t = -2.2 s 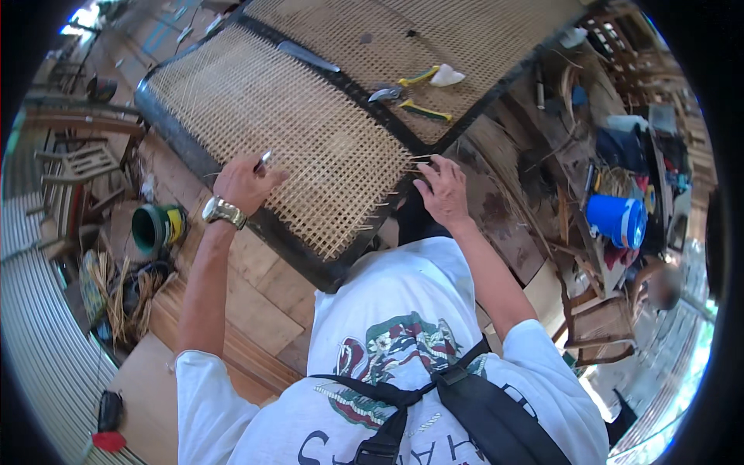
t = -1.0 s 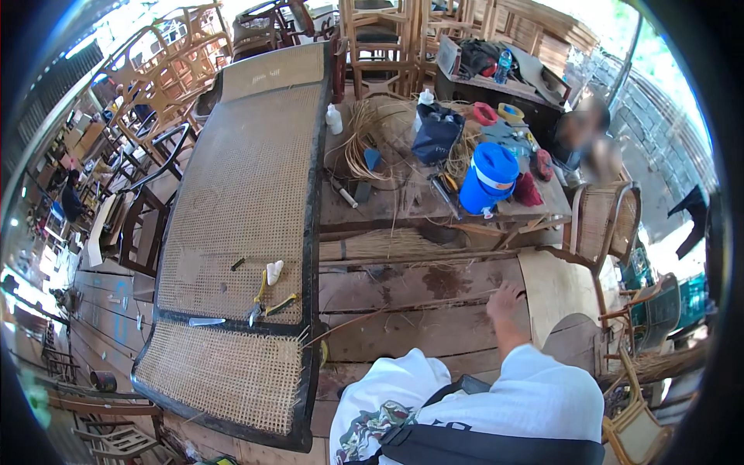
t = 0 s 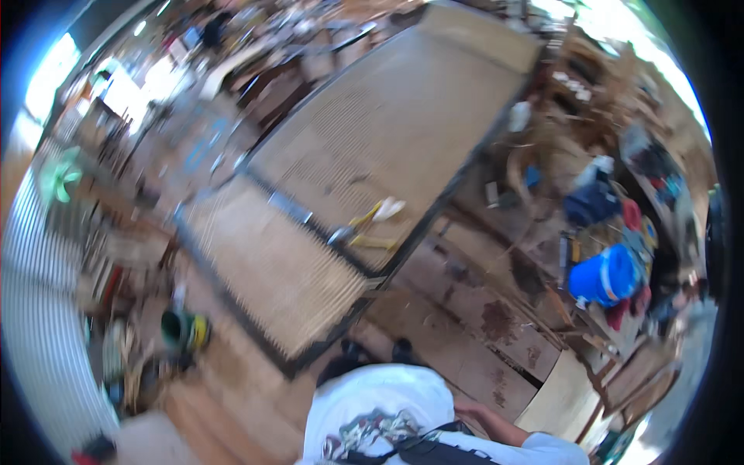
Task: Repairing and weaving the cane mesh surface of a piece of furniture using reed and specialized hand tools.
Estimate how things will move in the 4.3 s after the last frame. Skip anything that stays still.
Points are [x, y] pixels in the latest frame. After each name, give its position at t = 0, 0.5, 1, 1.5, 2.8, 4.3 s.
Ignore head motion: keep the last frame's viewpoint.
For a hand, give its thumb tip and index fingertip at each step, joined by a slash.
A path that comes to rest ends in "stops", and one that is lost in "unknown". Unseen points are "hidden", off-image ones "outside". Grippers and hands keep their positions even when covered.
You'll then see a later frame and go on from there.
small metal weaving tool: hidden [237, 371] [210, 278] [253, 286] [272, 291] [270, 289]
thin cane reed strand: [403, 308] [369, 297] [249, 278] [268, 277] [276, 285] [277, 286]
left hand: [308, 355]/[312, 360] [242, 359]/[251, 361] [220, 270]/[229, 276] [247, 286]/[248, 294] [264, 293]/[260, 298] [266, 284]/[256, 293]
right hand: [437, 396]/[438, 393] [404, 300]/[395, 293] [271, 285]/[274, 274] [271, 248]/[270, 251] [281, 276]/[286, 276] [275, 287]/[280, 287]

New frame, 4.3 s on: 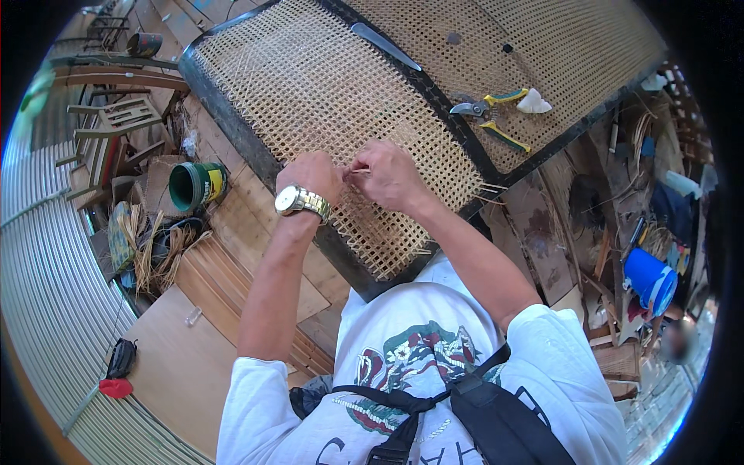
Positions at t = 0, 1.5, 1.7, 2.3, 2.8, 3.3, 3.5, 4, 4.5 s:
small metal weaving tool: [345, 172] [335, 173] [337, 168] [339, 166] [306, 165] [275, 165] [315, 175] hidden hidden
thin cane reed strand: [360, 171] [345, 166] [349, 163] [348, 168] [281, 153] [304, 162] [342, 167] [337, 166] [311, 165]
left hand: [342, 166]/[321, 175] [324, 174]/[317, 179] [323, 180]/[319, 182] [328, 181]/[323, 183] [266, 151]/[248, 157] [270, 166]/[263, 168] [305, 172]/[298, 178] [318, 174]/[311, 176] [289, 161]/[269, 169]
right hand: [356, 171]/[361, 170] [345, 163]/[353, 161] [352, 159]/[363, 157] [346, 162]/[356, 160] [363, 171]/[365, 166] [314, 152]/[312, 152] [343, 144]/[348, 147] [341, 157]/[348, 159] [346, 167]/[347, 162]

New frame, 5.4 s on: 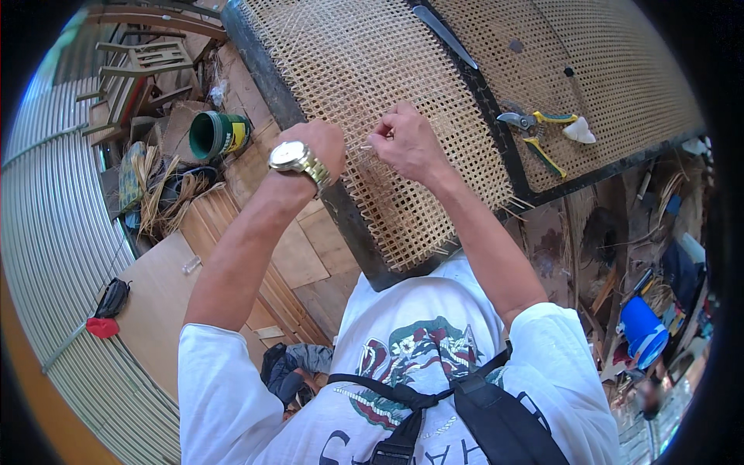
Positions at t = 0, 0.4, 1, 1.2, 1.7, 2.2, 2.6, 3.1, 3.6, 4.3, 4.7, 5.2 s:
small metal weaving tool: hidden hidden [348, 144] [346, 149] [333, 145] [321, 142] hidden hidden hidden [324, 144] stops
thin cane reed strand: [365, 146] [352, 142] [354, 144] [365, 145] [301, 126] [337, 134] [357, 144] [343, 137] [296, 125] [343, 139] stops
left hand: [331, 148]/[325, 149] [338, 151]/[330, 156] [338, 150]/[332, 150] [336, 145]/[330, 152] [266, 118]/[250, 125] [309, 141]/[303, 145] [328, 136]/[319, 139] [333, 135]/[319, 147] [214, 110]/[199, 119] [315, 142]/[308, 143] [315, 140]/[310, 140] [327, 143]/[313, 147]
right hand: [373, 136]/[381, 136] [359, 140]/[369, 140] [357, 140]/[367, 141] [370, 135]/[375, 136] [366, 156]/[366, 137] [344, 132]/[343, 128] [369, 131]/[373, 134] [351, 135]/[357, 137] [350, 139]/[351, 132] [346, 123]/[353, 125] [355, 128]/[363, 129] [351, 126]/[355, 128]

